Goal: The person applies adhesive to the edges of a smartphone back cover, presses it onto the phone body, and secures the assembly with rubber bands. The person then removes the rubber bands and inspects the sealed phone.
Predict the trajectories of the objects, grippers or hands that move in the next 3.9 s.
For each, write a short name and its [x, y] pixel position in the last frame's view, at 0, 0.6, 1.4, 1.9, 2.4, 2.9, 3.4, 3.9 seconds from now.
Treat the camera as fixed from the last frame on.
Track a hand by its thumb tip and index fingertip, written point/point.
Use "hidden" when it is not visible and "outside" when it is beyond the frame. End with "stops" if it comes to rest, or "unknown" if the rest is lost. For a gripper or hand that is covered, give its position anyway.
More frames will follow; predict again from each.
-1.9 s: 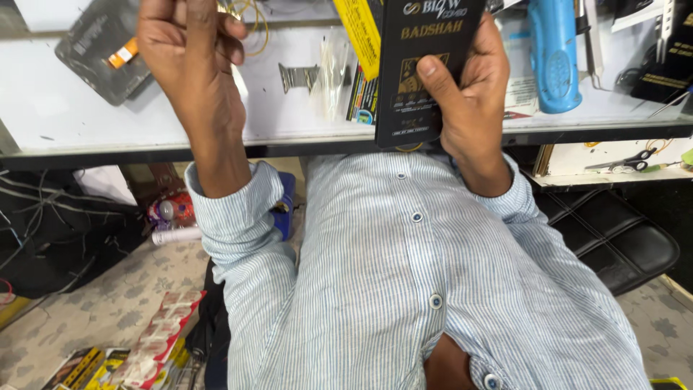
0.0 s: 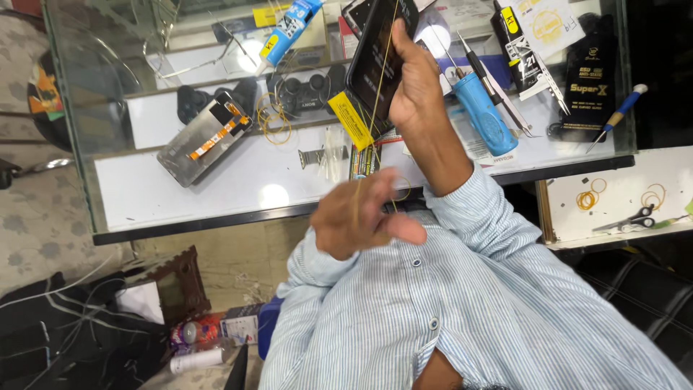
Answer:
black smartphone: [381, 56] [387, 69] [397, 91] [383, 142] [370, 160] [380, 177] [377, 176] [379, 185]
yellow rubber band: [379, 97] [338, 67] [385, 90] [361, 152] [370, 167] [376, 183] [376, 188] [377, 200]
left hand: [422, 223]/[377, 185] [336, 160]/[300, 93] [377, 136]/[377, 98] [367, 142]/[351, 111] [375, 143]/[364, 127] [379, 161]/[366, 157] [376, 151]/[362, 152] [374, 146]/[369, 137]

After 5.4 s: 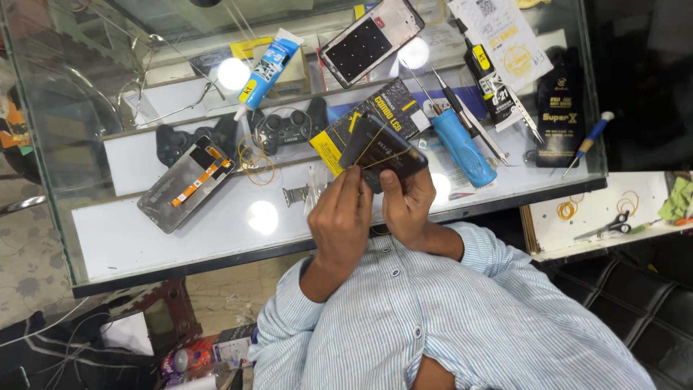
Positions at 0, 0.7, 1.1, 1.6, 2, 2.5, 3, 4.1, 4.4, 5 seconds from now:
black smartphone: [384, 154] [391, 148] [401, 128] [399, 120] [397, 103] [380, 121] [381, 131] [407, 132] [386, 134] [384, 137]
yellow rubber band: [377, 152] [387, 148] [398, 131] [398, 122] [393, 108] [383, 129] [377, 136] [410, 141] [387, 143] [388, 142]
left hand: [363, 177]/[354, 166] [373, 181]/[369, 176] [383, 181]/[370, 181] [385, 188]/[375, 188] [368, 170]/[361, 176] [378, 170]/[365, 172] [363, 173]/[350, 163] [368, 171]/[364, 163] [381, 172]/[365, 173] [387, 183]/[368, 181]
right hand: [385, 174]/[391, 149] [395, 169]/[398, 148] [414, 135]/[430, 101] [419, 119]/[432, 83] [429, 102]/[444, 67] [428, 93]/[433, 74] [435, 98]/[437, 94] [442, 141]/[481, 119] [434, 109]/[451, 96] [426, 102]/[434, 110]

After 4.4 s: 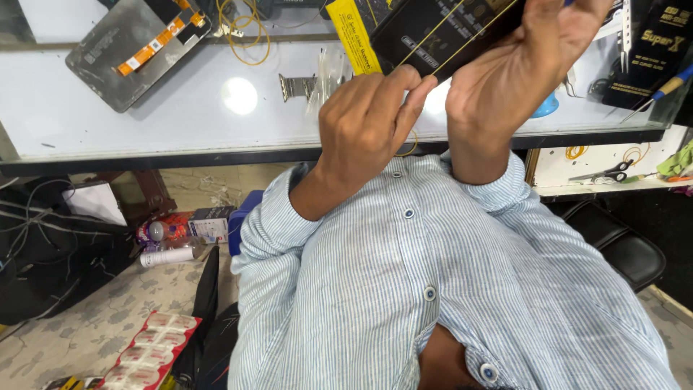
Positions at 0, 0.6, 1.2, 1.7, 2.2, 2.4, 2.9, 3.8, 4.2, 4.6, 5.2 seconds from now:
black smartphone: [455, 22] [448, 26] [439, 9] outside [463, 24] [452, 21] [407, 58] [541, 79] [523, 89] [447, 75] [434, 97]
yellow rubber band: [453, 38] [452, 36] [436, 19] [449, 7] [456, 27] [448, 20] [404, 62] [527, 77] [513, 85] [443, 80] [411, 99]
yellow rubber band: [406, 143] [406, 143] [406, 143] [406, 143] [406, 143] [406, 143] [406, 143] [406, 143] [401, 136] [339, 66] [429, 86]
left hand: [432, 83]/[410, 79] [435, 100]/[409, 91] [405, 100]/[380, 31] [379, 107]/[387, 59] [377, 109]/[397, 67] [371, 113]/[388, 67] [371, 118]/[336, 43] [341, 117]/[350, 109] [383, 154]/[381, 154] [327, 66]/[343, 38] [424, 141]/[414, 44]
right hand: outside outside outside outside [486, 13]/outside [465, 33]/outside [432, 61]/outside [592, 45]/[502, 24] [581, 56]/[498, 50] [417, 111]/[481, 22] [411, 125]/[450, 43]

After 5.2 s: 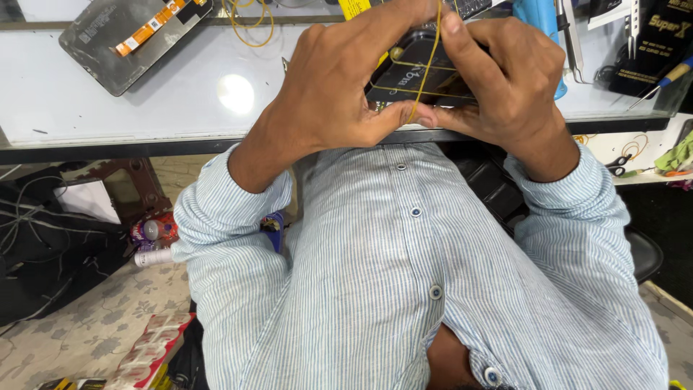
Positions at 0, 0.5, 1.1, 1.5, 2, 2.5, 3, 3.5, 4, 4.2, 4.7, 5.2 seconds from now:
black smartphone: [433, 76] [476, 38] [423, 60] [417, 70] [478, 39] [462, 47] [463, 26] [402, 96] [406, 95] [414, 111] [411, 132] [478, 87]
yellow rubber band: [409, 78] [474, 38] [431, 79] [450, 66] [475, 50] [471, 45] [466, 40] [440, 81] [423, 109] [416, 119] [415, 137] [470, 118]
yellow rubber band: [429, 63] [441, 109] [376, 62] [409, 55] [436, 33] [444, 120] [431, 29] [396, 81] [375, 93] [387, 120] [390, 130] [480, 26]
left hand: [423, 121]/[413, 15] [396, 209]/[419, 203] [436, 134]/outside [419, 85]/[407, 38] [383, 147]/[357, 129] [437, 213]/[445, 216] [404, 136]/[338, 14] [417, 108]/[397, 46] [390, 114]/[372, 56] [393, 157]/[399, 74] [366, 140]/[405, 188] [263, 40]/[261, 35]
right hand: [409, 107]/[451, 16] [446, 64]/outside [383, 103]/[481, 7] [403, 91]/[429, 51] [437, 79]/outside [453, 81]/outside [383, 78]/outside [383, 119]/[421, 64] [388, 118]/[388, 79] [398, 152]/[413, 70] [413, 185]/[414, 80] [499, 82]/[458, 42]

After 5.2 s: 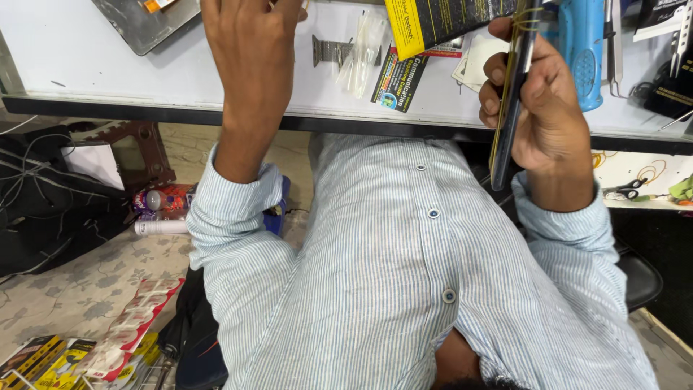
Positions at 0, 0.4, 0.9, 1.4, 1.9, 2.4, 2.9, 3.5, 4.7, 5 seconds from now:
black smartphone: [515, 87] [496, 59] [490, 44] [513, 22] [515, 47] [478, 56] [421, 58] [411, 56] [457, 6] [450, 26]
yellow rubber band: [501, 119] [494, 65] [487, 52] [511, 32] [501, 58] [483, 60] [424, 62] [407, 59] [468, 12] [459, 19]
yellow rubber band: [526, 22] outside hidden hidden hidden hidden hidden hidden hidden hidden
yellow rubber band: hidden outside [366, 8] [443, 28] [470, 51] [443, 98] [423, 144] [377, 51] [426, 4] [433, 112]
left hand: [294, 9]/[293, 3] [287, 3]/[278, 4] [316, 24]/outside [460, 42]/outside [469, 103]/[453, 26] [452, 199]/[459, 177] [470, 207]/[468, 213] [365, 100]/outside [335, 169]/[335, 175] [452, 202]/[444, 192]
right hand: [541, 84]/[500, 37] [506, 69]/[510, 0] [506, 37]/[507, 1] [519, 52]/[629, 1] [476, 90]/[508, 28] [452, 116]/outside [409, 126]/[410, 4] [374, 79]/[432, 10] [430, 44]/outside [416, 52]/outside

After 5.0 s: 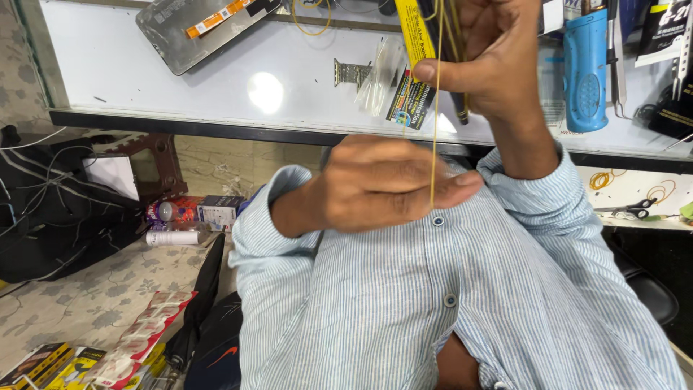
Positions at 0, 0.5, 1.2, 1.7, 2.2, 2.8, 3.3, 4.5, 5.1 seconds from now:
black smartphone: [453, 46] [435, 35] [414, 107] [444, 101] [427, 65] [453, 79] [436, 78] [422, 87] [436, 118]
yellow rubber band: [460, 40] [443, 51] [444, 77] [444, 94] [432, 65] [467, 76] [445, 72] [423, 93] [429, 122]
yellow rubber band: hidden hidden hidden [519, 139] [512, 36] [423, 124] hidden [398, 66] [402, 81]
yellow rubber band: [436, 119] [418, 37] [398, 109] [417, 94] [352, 95] [392, 116] [420, 130] [448, 138] [456, 148]
yellow rubber band: hidden hidden hidden hidden hidden hidden [292, 46] [364, 64] [424, 107]
left hand: [456, 202]/[447, 192] [429, 75]/outside [411, 151]/[404, 55] [404, 139]/[400, 84] [388, 100]/[366, 90] [309, 43]/[306, 39] [268, 39]/[278, 48] [402, 116]/[371, 14] [424, 150]/[404, 65]
right hand: [422, 69]/outside [395, 83]/outside [400, 156]/[408, 62] [440, 149]/[406, 77] [583, 77]/[505, 35] [465, 84]/[458, 51] [434, 93]/[463, 25] [446, 102]/[442, 78] [444, 117]/[442, 89]

